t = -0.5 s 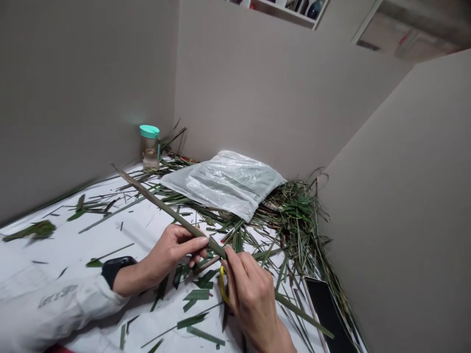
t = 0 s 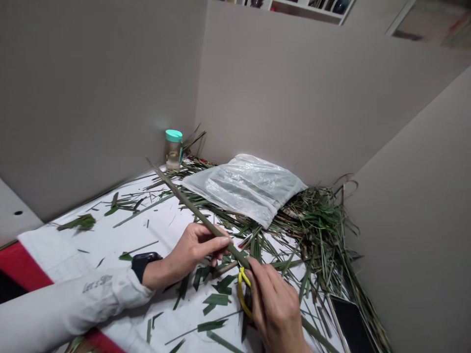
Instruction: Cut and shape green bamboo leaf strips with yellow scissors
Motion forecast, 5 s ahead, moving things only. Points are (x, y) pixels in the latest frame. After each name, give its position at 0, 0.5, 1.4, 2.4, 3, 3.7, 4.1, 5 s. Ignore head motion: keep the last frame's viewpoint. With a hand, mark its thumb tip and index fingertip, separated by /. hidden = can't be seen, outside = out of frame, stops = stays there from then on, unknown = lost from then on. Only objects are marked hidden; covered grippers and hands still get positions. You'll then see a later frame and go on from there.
long green bamboo leaf: (233, 250) (230, 249) (221, 234) (215, 214) (223, 226) (225, 230) (227, 231) (236, 268)
left hand: (231, 240)/(229, 248) (232, 243)/(229, 248) (236, 253)/(236, 254) (229, 229)/(230, 227) (233, 241)/(234, 240) (236, 244)/(232, 236) (236, 246)/(232, 237) (246, 264)/(238, 260)
right hand: (249, 276)/(246, 258) (250, 281)/(243, 262) (251, 270)/(240, 266) (252, 263)/(248, 278) (241, 274)/(234, 261) (236, 274)/(232, 250) (237, 273)/(231, 253) (226, 291)/(238, 286)

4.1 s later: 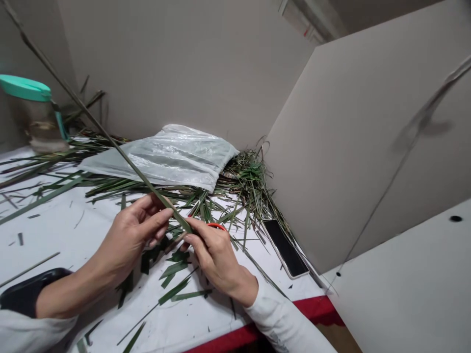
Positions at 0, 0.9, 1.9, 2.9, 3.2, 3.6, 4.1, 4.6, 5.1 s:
long green bamboo leaf: (163, 201) (183, 231) (178, 237) (178, 248) (176, 254) (190, 257) (196, 273) (194, 277) (149, 279)
left hand: (178, 210)/(172, 206) (192, 222)/(184, 225) (177, 203)/(169, 197) (166, 195)/(160, 194) (162, 196)/(156, 194) (178, 212)/(176, 215) (191, 223)/(189, 229) (189, 224)/(179, 234) (183, 214)/(179, 225)
right hand: (186, 236)/(176, 222) (176, 255)/(189, 246) (183, 262)/(197, 261) (182, 273)/(196, 265) (177, 283)/(188, 277) (180, 254)/(190, 254) (183, 243)/(190, 245) (181, 243)/(186, 241) (178, 234)/(169, 227)

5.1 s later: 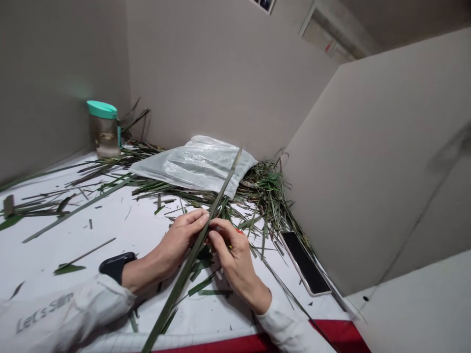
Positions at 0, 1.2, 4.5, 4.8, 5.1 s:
long green bamboo leaf: (188, 267) (209, 269) (188, 296) (187, 279) (187, 278)
left hand: (217, 214)/(211, 225) (232, 251)/(217, 261) (221, 251)/(201, 273) (226, 244)/(202, 260) (226, 252)/(206, 260)
right hand: (211, 232)/(203, 225) (253, 202)/(254, 205) (258, 230)/(242, 228) (258, 207)/(249, 213) (264, 199)/(257, 208)

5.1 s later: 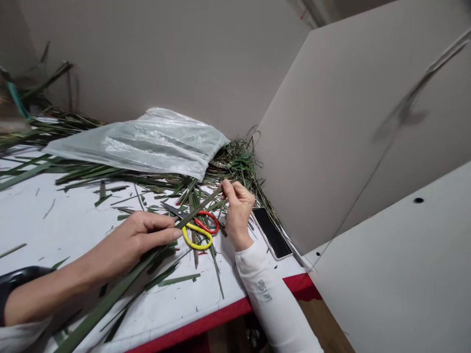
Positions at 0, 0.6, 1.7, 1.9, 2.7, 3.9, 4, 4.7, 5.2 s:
long green bamboo leaf: (131, 278) (113, 274) (55, 278) (68, 276) (53, 285) (55, 293) (53, 294) (37, 312) (35, 322)
yellow and red handled scissors: (194, 227) (190, 225) (199, 209) (200, 210) (208, 205) (205, 212) (203, 212) (187, 227) (175, 229)
left hand: (184, 240)/(159, 253) (168, 209)/(170, 207) (136, 212)/(135, 234) (141, 218)/(138, 241) (136, 214)/(135, 235) (142, 227)/(135, 251) (142, 226)/(136, 249) (147, 223)/(135, 248) (154, 231)/(135, 254)
right hand: (230, 178)/(223, 188) (192, 223)/(193, 216) (187, 224)/(191, 199) (186, 222)/(190, 200) (197, 213)/(201, 200) (193, 216)/(194, 207) (192, 216)/(193, 207) (179, 211)/(175, 206) (171, 200)/(178, 221)

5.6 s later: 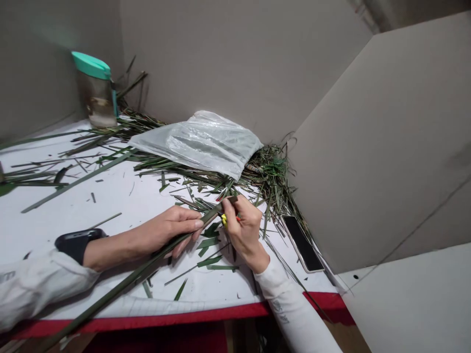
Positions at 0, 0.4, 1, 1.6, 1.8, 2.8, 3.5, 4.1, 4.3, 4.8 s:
long green bamboo leaf: (137, 274) (136, 278) (149, 266) (155, 261) (161, 252) (163, 257) (168, 249) (173, 251) (172, 251) (171, 256)
left hand: (209, 221)/(195, 239) (211, 222)/(197, 240) (211, 220)/(197, 238) (211, 223)/(196, 239) (212, 221)/(198, 237) (210, 220)/(192, 237) (212, 217)/(200, 229) (214, 220)/(199, 235) (213, 221)/(197, 237) (207, 221)/(194, 238)
right hand: (228, 199)/(230, 216) (233, 196)/(231, 211) (224, 199)/(223, 211) (211, 211)/(211, 227) (225, 201)/(222, 214) (214, 207)/(214, 211) (215, 211)/(211, 218) (218, 213)/(211, 217) (210, 220)/(208, 218) (207, 226)/(202, 222)

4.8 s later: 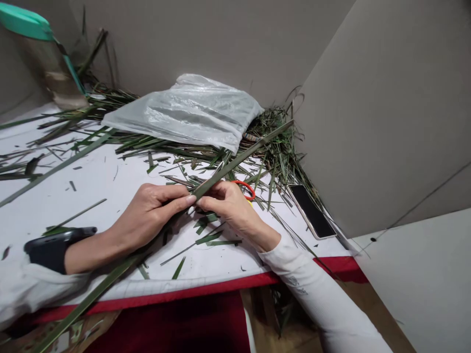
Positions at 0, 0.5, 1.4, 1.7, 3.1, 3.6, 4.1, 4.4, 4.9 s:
long green bamboo leaf: (157, 237) (155, 238) (161, 228) (163, 225) (165, 221) (180, 209) (198, 190) (195, 194) (202, 188)
left hand: (196, 197)/(184, 216) (197, 197)/(185, 210) (199, 198)/(183, 209) (199, 202)/(183, 209) (203, 196)/(188, 207) (200, 199)/(183, 212) stops
right hand: (196, 202)/(191, 199) (195, 191)/(194, 197) (196, 184)/(201, 201) (209, 173)/(214, 192) (204, 177)/(209, 190) (198, 185)/(202, 198) (215, 173)/(218, 186) (196, 186)/(203, 201) (201, 182)/(202, 195)

